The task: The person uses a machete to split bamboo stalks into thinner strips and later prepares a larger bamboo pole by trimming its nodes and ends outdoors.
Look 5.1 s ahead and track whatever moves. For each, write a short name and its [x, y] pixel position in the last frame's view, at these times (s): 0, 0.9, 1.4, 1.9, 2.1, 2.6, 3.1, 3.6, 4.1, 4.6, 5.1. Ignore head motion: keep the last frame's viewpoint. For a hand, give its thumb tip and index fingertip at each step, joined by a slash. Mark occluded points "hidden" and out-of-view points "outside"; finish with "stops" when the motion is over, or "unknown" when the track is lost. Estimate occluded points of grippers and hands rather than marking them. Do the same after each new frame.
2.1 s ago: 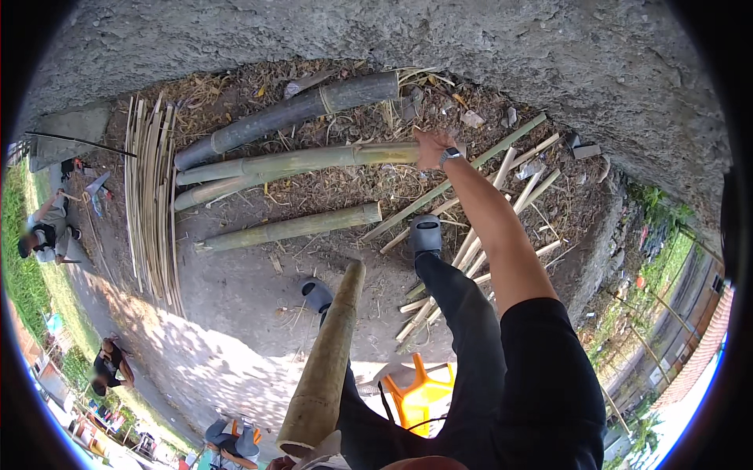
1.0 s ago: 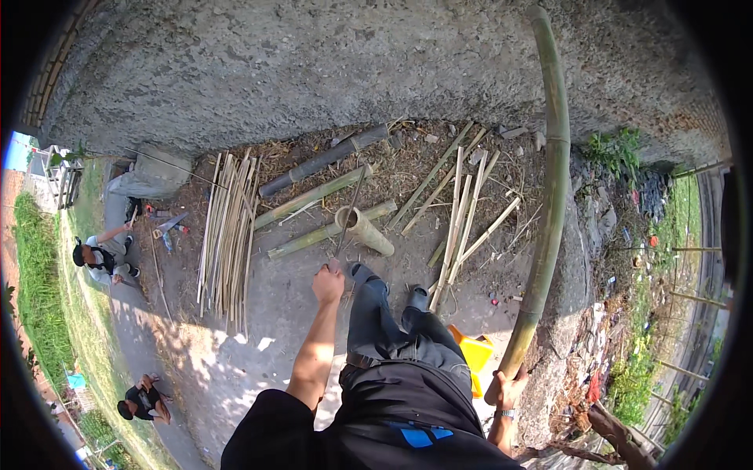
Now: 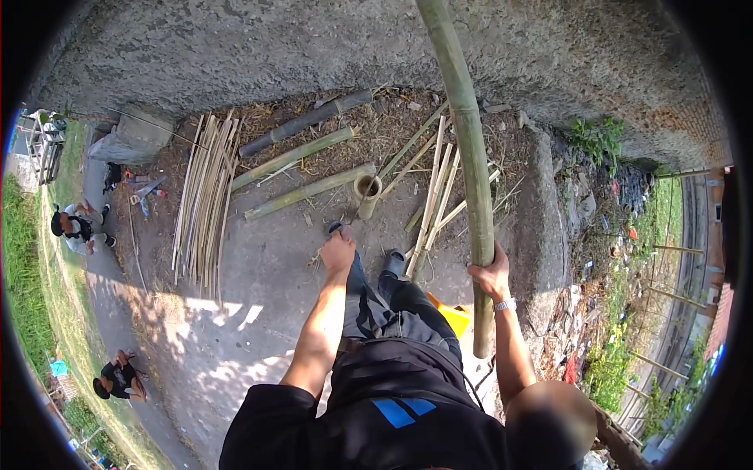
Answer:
long green bamboo pole: [473, 159] [421, 207] [416, 222] [407, 226] [418, 214] [403, 202] [395, 205] [391, 206] [394, 208] [405, 224] [508, 208]
machete: [359, 206] [370, 224] [372, 218] [364, 230] [367, 235] [377, 239] [367, 235] [362, 233] [361, 231] [370, 222] [345, 192]
thick hollow tan bamboo section: [367, 196] [374, 209] [373, 204] [367, 216] [371, 221] [375, 219] [369, 215] [363, 211] [364, 213] [378, 212] [366, 196]
left hand: [349, 232]/[341, 233] [355, 250]/[345, 250] [364, 246]/[354, 247] [361, 264]/[349, 263] [363, 267]/[352, 266] [373, 269]/[362, 268] [369, 265]/[357, 264] [367, 260]/[354, 261] [366, 261]/[354, 264] [349, 249]/[339, 246] [331, 215]/[323, 212]
right hand: [472, 262]/[483, 241] [474, 281]/[483, 265] [466, 296]/[473, 277] [452, 309]/[459, 291] [435, 273]/[448, 264] [390, 222]/[409, 232] [377, 216]/[398, 228] [372, 211]/[387, 223] [374, 212]/[390, 223] [391, 217]/[397, 229] [499, 292]/[509, 273]

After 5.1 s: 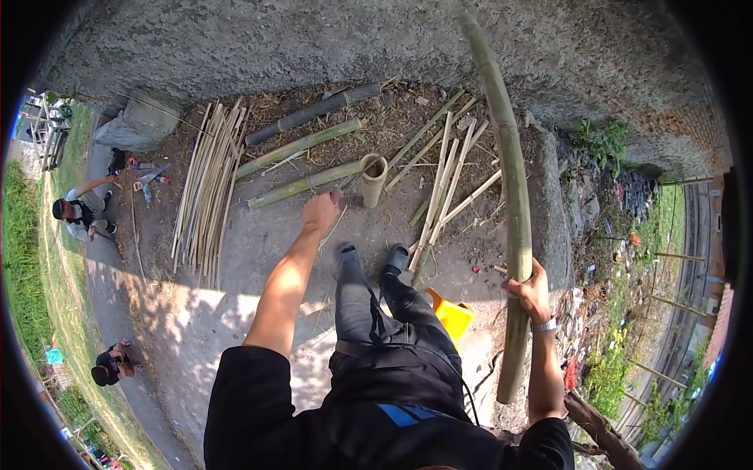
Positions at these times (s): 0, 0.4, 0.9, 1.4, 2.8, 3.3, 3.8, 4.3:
long green bamboo pole: [516, 194] [628, 198] [662, 216] [642, 192] [454, 208] [567, 199] [419, 217] [426, 185]
machete: [352, 177] [356, 176] [349, 173] [352, 172] [358, 161] [354, 157] [355, 175] [375, 162]
left hand: [337, 199]/[328, 197] [338, 194]/[330, 190] [330, 191]/[322, 184] [334, 188]/[327, 182] [337, 175]/[331, 170] [338, 180]/[330, 172] [337, 199]/[327, 194] [353, 186]/[343, 182]
right hand: [507, 279]/[517, 261] [517, 254]/[545, 219] [575, 232]/[609, 191] [569, 210]/[594, 160] [452, 273]/[456, 268] [509, 244]/[521, 211] [436, 312]/[436, 292] [437, 280]/[444, 266]

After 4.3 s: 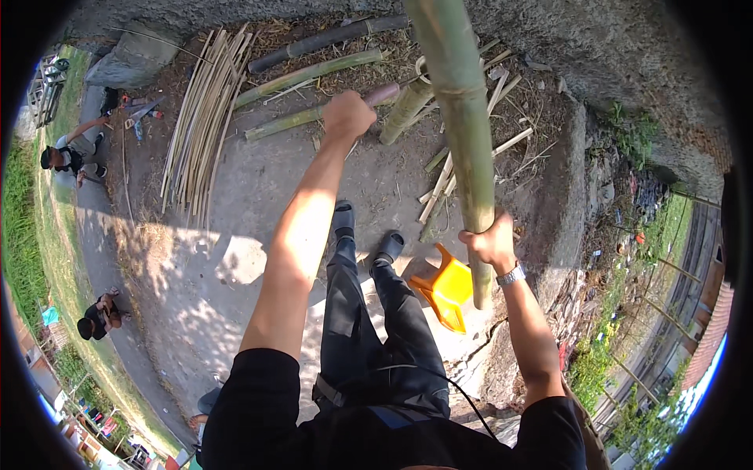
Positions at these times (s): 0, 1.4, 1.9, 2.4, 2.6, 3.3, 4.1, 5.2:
long green bamboo pole: [466, 117] [486, 143] [574, 196] [465, 176] [405, 169] [622, 208] [556, 158] [563, 178]
machete: [400, 86] [388, 96] [371, 80] [390, 82] [356, 127] [371, 131] [356, 113] [374, 96]
thick hollow tan bamboo section: [406, 108] [407, 105] [388, 97] [399, 101] [393, 100] [394, 116] [382, 100] [391, 94]
left hand: [370, 111]/[357, 106] [353, 114]/[344, 109] [361, 99]/[348, 96] [366, 104]/[354, 95] [342, 130]/[315, 117] [368, 142]/[355, 145] [344, 135]/[334, 133] [357, 122]/[345, 119]
right hand: [468, 235]/[477, 219] [493, 180]/[503, 168] [543, 244]/[547, 230] unknown

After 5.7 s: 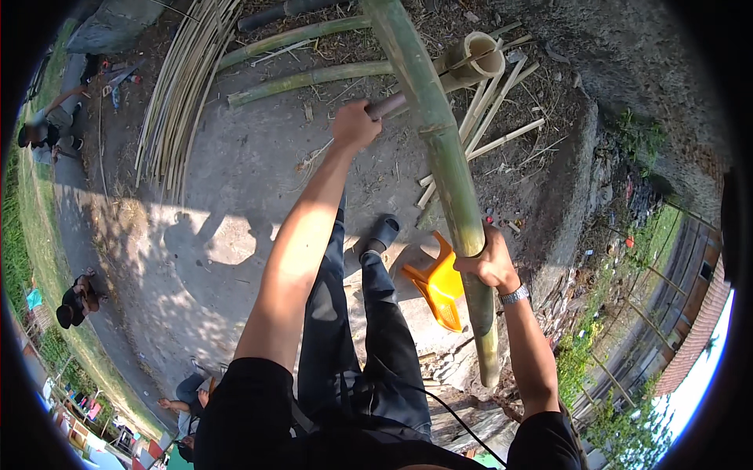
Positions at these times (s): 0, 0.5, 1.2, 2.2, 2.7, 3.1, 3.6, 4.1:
long green bamboo pole: [447, 159] [455, 132] [665, 217] [588, 150] [504, 146] [578, 136] [444, 128] [447, 126]
machete: [402, 99] [404, 78] [352, 86] [352, 82] [354, 79] [384, 73] [400, 100] [398, 72]
thick hollow tan bamboo section: [459, 67] [457, 52] [384, 63] [395, 64] [387, 57] [414, 56] [466, 77] [449, 46]
left hand: [375, 115]/[366, 107] [377, 101]/[367, 95] [346, 99]/[329, 101] [333, 95]/[321, 91] [335, 102]/[326, 96] [358, 91]/[348, 86] [364, 115]/[357, 109] [375, 97]/[366, 88]
right hand: [459, 261]/[460, 226] [461, 220]/[472, 199] [645, 213]/[666, 178] [535, 156]/[553, 133] [482, 225]/[488, 208] [491, 159]/[513, 120] [456, 210]/[459, 183] [451, 201]/[462, 190]

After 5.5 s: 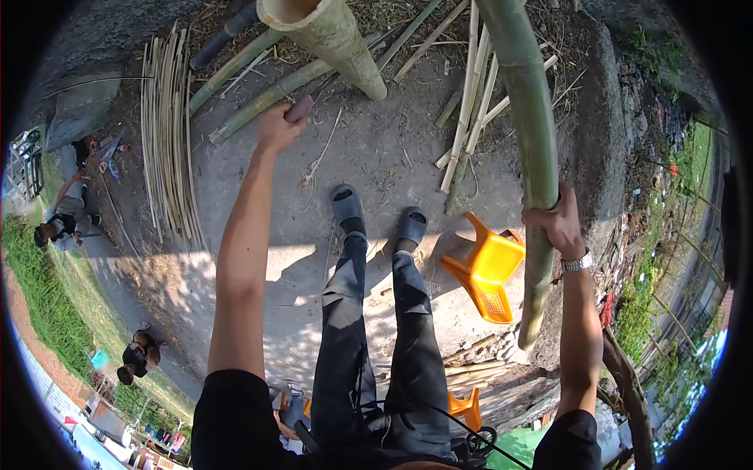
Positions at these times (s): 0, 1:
long green bamboo pole: [535, 135] [553, 136]
machete: [318, 93] [341, 68]
thick hollow tan bamboo section: [339, 45] [372, 42]
left hand: [307, 117]/[300, 113] [329, 92]/[311, 94]

